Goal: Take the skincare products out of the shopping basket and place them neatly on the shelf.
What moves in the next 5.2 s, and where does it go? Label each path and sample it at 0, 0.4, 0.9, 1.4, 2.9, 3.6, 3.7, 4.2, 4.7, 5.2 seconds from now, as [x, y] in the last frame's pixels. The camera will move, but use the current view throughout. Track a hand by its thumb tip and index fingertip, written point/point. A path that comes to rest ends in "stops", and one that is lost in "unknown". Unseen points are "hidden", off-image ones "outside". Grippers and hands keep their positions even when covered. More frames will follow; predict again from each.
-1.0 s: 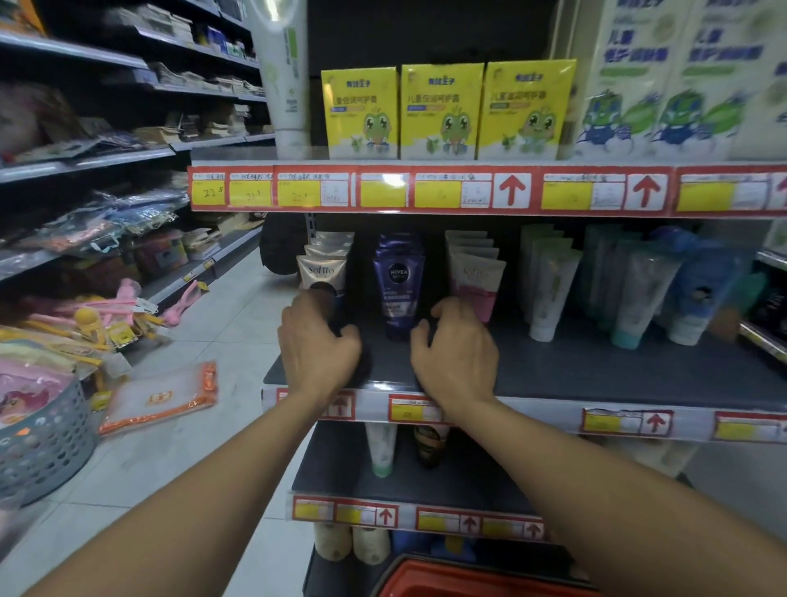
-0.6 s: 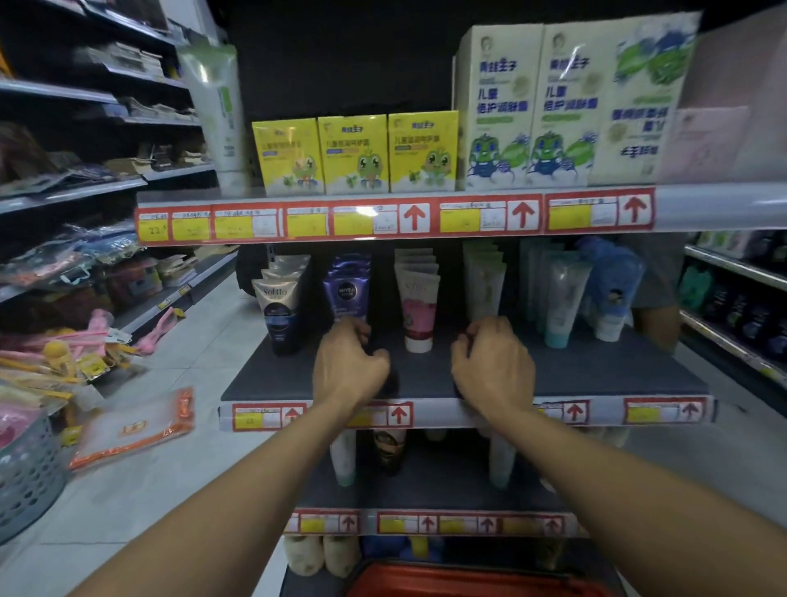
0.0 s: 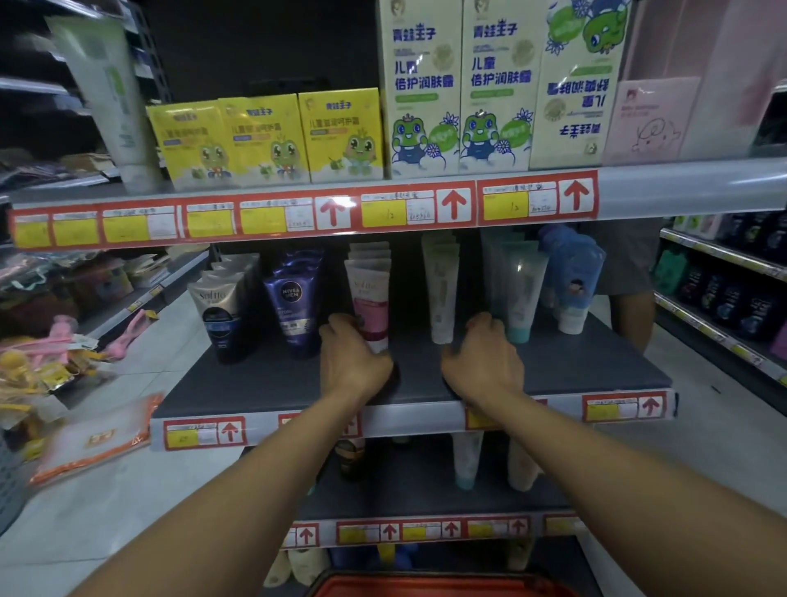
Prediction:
left hand: [390, 350]/[354, 323] [387, 345]/[357, 326] [391, 340]/[357, 330] [390, 338]/[356, 328] [467, 354]/[454, 330] [534, 341]/[492, 306] [536, 341]/[489, 308] [532, 330]/[499, 311] stops
right hand: [449, 343]/[470, 331] [425, 331]/[473, 318] [437, 332]/[466, 328] [440, 332]/[465, 329] [542, 336]/[551, 337] [579, 344]/[599, 323] [573, 341]/[595, 319] [558, 322]/[591, 312] [563, 324]/[589, 314] [570, 326]/[592, 314]

